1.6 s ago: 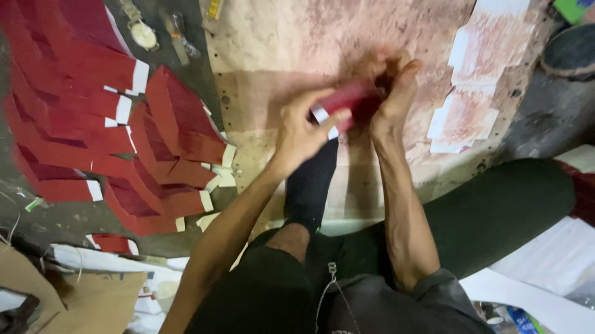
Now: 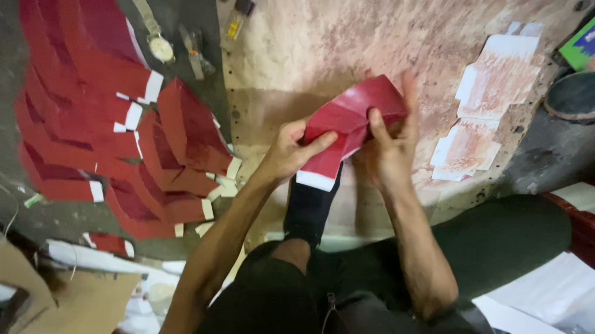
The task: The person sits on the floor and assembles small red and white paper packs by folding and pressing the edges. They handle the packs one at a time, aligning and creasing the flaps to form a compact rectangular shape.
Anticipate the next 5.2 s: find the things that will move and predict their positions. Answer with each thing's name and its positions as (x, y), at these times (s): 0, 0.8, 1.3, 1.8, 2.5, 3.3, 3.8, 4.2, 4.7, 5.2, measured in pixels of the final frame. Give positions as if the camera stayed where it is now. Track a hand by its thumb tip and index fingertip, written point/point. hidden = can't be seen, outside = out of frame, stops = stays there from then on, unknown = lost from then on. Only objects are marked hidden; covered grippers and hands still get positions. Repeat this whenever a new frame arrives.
stack of glossy red paper blanks with white tabs: (349, 125) outside hidden hidden hidden hidden hidden hidden hidden hidden
stack of glossy red paper blanks with white tabs: (56, 181) (56, 181) (56, 181) (59, 184) (69, 194) (419, 162) (392, 130) (391, 134) (371, 139) (367, 130)
left hand: (333, 131)/(340, 120) outside outside (114, 185)/(49, 173) (90, 194)/(61, 180) (377, 152)/(382, 123) (361, 139)/(351, 92) (360, 137)/(365, 112) (357, 136)/(362, 116) (341, 140)/(337, 107)

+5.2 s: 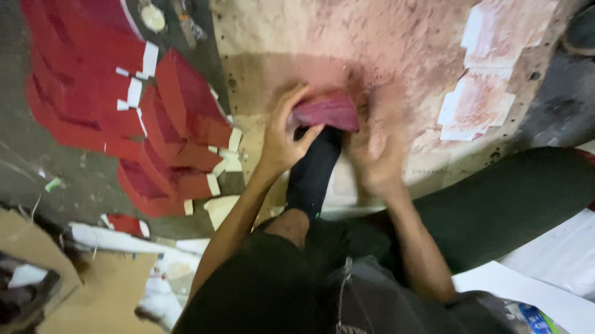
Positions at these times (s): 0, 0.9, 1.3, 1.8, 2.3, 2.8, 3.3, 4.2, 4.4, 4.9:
stack of glossy red paper blanks with white tabs: (327, 112) (363, 119) (336, 130) (337, 138) (368, 93) (347, 105) (346, 116) (349, 114) (351, 115) (353, 112)
left hand: (326, 127)/(318, 92) (340, 135)/(346, 124) (341, 130)/(347, 126) (342, 146)/(346, 131) (336, 125)/(359, 86) (348, 145)/(326, 96) (332, 114)/(337, 101) (342, 117)/(339, 103) (343, 115)/(337, 103) (342, 111)/(336, 102)
right hand: (361, 137)/(387, 92) (364, 121)/(384, 94) (362, 122)/(363, 104) (370, 126)/(365, 111) (329, 170)/(385, 111) (374, 142)/(364, 91) (341, 138)/(377, 96) (344, 145)/(359, 125) (343, 145)/(360, 120) (343, 141)/(356, 121)

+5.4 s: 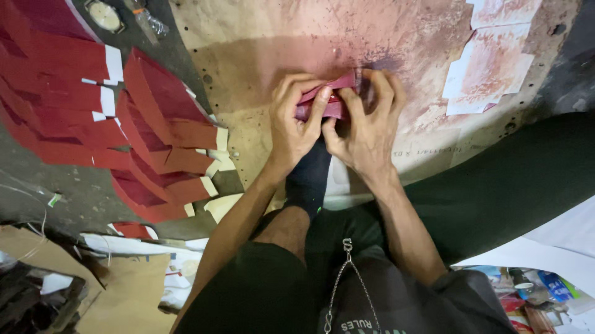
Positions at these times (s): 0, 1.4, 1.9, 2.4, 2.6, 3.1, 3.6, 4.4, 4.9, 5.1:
stack of glossy red paper blanks with white tabs: (327, 96) (337, 85) (305, 92) (341, 96) (350, 105) outside outside hidden hidden hidden
left hand: (328, 89)/(322, 81) (324, 68)/(326, 61) (314, 89)/(303, 65) (331, 89)/(327, 61) (343, 99)/(343, 75) (357, 112)/(363, 101) (352, 122)/(353, 105) outside outside outside
right hand: (335, 120)/(349, 96) (345, 112)/(357, 84) (338, 103)/(352, 64) (350, 115)/(411, 68) (361, 120)/(384, 85) (580, 239)/(591, 240) outside outside outside outside

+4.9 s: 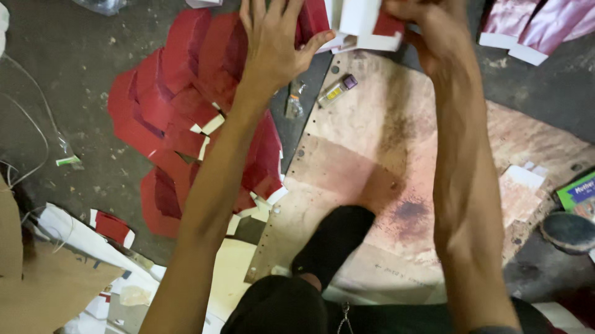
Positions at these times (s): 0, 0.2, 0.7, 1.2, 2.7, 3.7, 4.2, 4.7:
stack of white and red folded paper packs: (370, 20) (427, 107) (381, 187) (381, 175) (377, 215) (380, 211) (397, 216) (401, 213)
left hand: (333, 37)/outside (377, 113)/(360, 94) (372, 190)/(388, 168) (375, 173)/(389, 158) (385, 222)/(382, 198) (372, 213)/(366, 204) (393, 220)/(398, 204) (395, 219)/(404, 199)
right hand: (398, 10)/outside (426, 120)/(451, 91) (381, 188)/(415, 171) (387, 179)/(419, 164) (401, 226)/(400, 220) (398, 220)/(402, 219) (402, 223)/(434, 229) (405, 220)/(422, 219)

